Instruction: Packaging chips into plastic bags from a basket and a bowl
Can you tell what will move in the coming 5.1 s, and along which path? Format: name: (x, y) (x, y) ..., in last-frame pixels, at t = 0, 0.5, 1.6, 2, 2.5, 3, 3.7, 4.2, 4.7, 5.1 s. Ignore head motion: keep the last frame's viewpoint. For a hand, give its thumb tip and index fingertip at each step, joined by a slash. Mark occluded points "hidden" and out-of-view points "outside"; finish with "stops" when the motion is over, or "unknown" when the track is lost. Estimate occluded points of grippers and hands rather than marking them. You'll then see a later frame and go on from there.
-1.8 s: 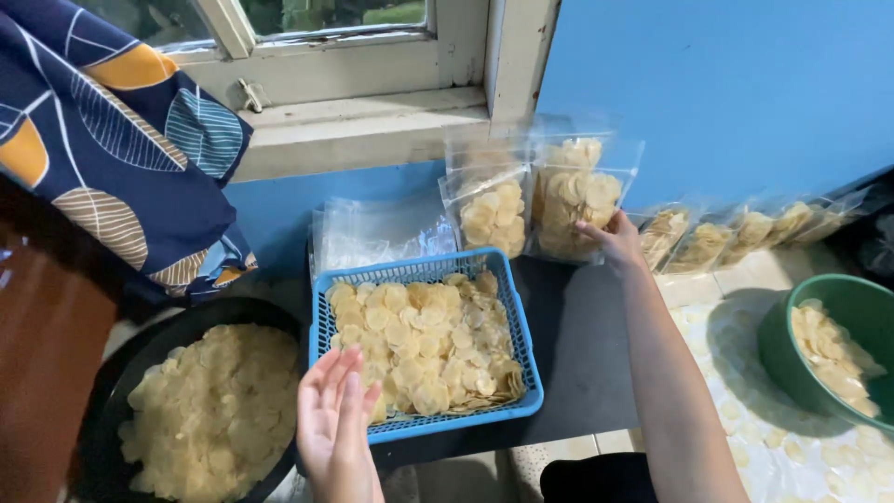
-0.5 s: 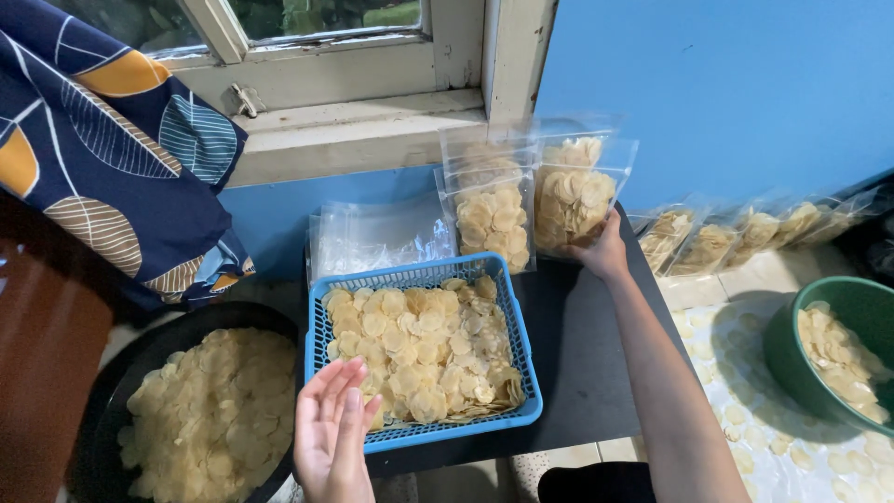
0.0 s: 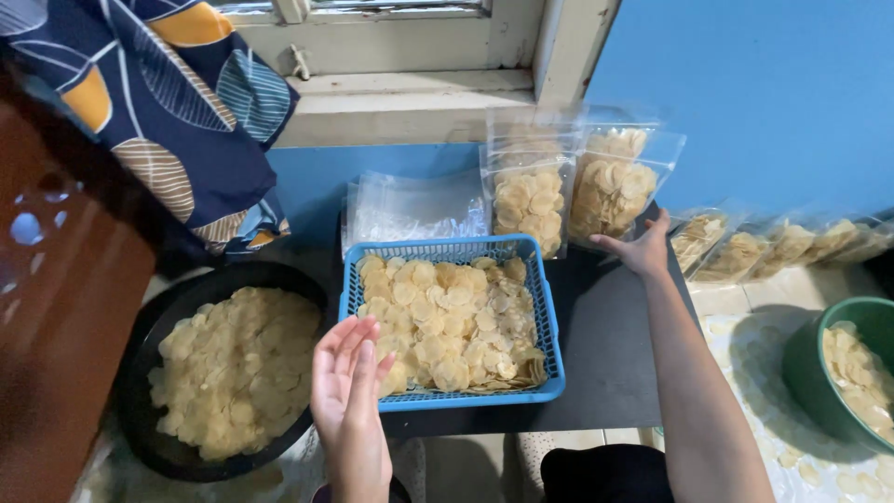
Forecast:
clear zip bag filled with chips: (615, 193) (455, 178) stops
double handful of yellow chips: hidden hidden (313, 370) (294, 350) (231, 357) (189, 357) (291, 379) hidden hidden hidden
double handful of yellow chips: hidden hidden hidden hidden hidden hidden hidden hidden (233, 434) (213, 426)
left hand: (368, 349)/(361, 320) (214, 332)/(223, 318) (257, 353)/(255, 378) (281, 347)/(288, 359) (220, 352)/(208, 350) (161, 381)/(133, 354) (192, 357)/(230, 347) (128, 470)/(143, 472) (160, 447)/(160, 459) (177, 441)/(177, 438)
right hand: (598, 239)/(664, 209) (576, 318)/(607, 279) (326, 325)/(364, 328) (274, 342)/(301, 335) (231, 337)/(238, 335) (230, 338)/(228, 308) (309, 331)/(311, 320) (252, 402)/(269, 391) (264, 366)/(296, 355) (211, 395)/(257, 385)

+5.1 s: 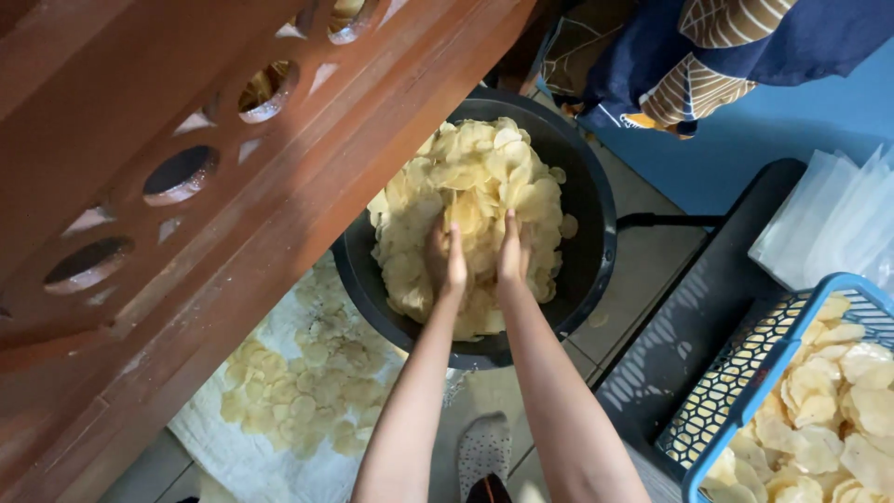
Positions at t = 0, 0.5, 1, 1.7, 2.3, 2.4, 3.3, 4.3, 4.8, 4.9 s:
double handful of yellow chips: (479, 231) (478, 231) (503, 232) outside hidden hidden hidden hidden hidden hidden
left hand: (457, 222)/(445, 213) (454, 211)/(438, 223) (483, 217)/(490, 190) outside (860, 274)/(787, 247) (863, 289)/(798, 257) outside outside outside outside
right hand: (505, 203)/(521, 220) (502, 204)/(503, 204) (515, 205)/(511, 202) outside (766, 317)/(813, 279) (715, 311)/(751, 262) (893, 400)/(872, 348) outside outside outside

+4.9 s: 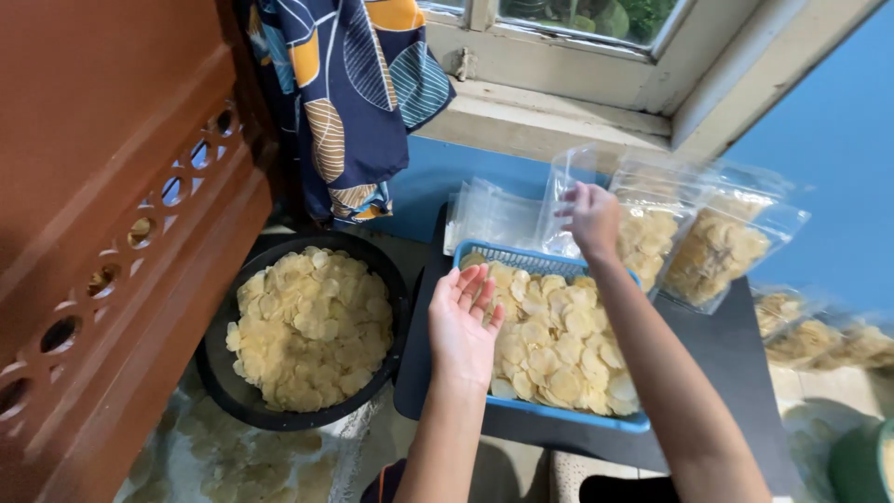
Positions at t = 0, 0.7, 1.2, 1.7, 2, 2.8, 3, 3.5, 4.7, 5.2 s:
clear plastic zip bag: (570, 203) (621, 297) (542, 289) (545, 290) (541, 281) (563, 240) (547, 237) (628, 258) (530, 270) (573, 259)
left hand: (455, 265)/(473, 265) (583, 295)/(596, 304) (563, 319)/(537, 322) (596, 347)/(557, 342) (576, 333)/(555, 338) (558, 334)/(546, 297) (557, 328)/(547, 294) (614, 377)/(595, 296) (573, 292)/(576, 293) (574, 310)/(447, 306)
right hand: (582, 185)/(568, 193) (586, 323)/(589, 285) (541, 367)/(576, 342) (584, 349)/(596, 312) (597, 318)/(609, 303) (618, 294)/(627, 313) (584, 318)/(578, 322) (618, 317)/(613, 266) (630, 346)/(602, 282) (650, 313)/(653, 259)

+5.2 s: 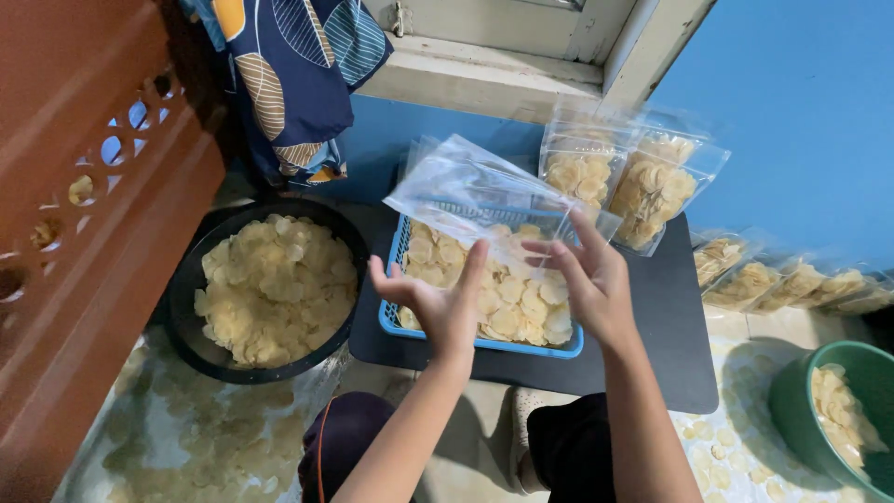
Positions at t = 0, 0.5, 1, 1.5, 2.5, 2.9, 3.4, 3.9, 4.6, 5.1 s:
clear plastic zip bag: (489, 203) (483, 253) (480, 256) (466, 265) stops
small pinch of yellow chips: hidden hidden hidden hidden hidden hidden (538, 279) (526, 229) hidden hidden
left hand: (488, 248)/(377, 255) (521, 323)/(520, 206) (496, 305)/(498, 214) (488, 317)/(469, 208) (489, 326)/(478, 218) (488, 327)/(476, 217) (486, 332)/(469, 214) (487, 323)/(465, 211) (491, 321)/(465, 209) (484, 321)/(457, 210)
right hand: (558, 247)/(563, 199) (512, 296)/(493, 272) (485, 301)/(476, 296) (571, 216)/(558, 223) (538, 295)/(529, 286) (518, 306)/(514, 289) (541, 282)/(538, 280) (528, 227)/(539, 195) (508, 301)/(510, 290) (503, 317)/(508, 304)

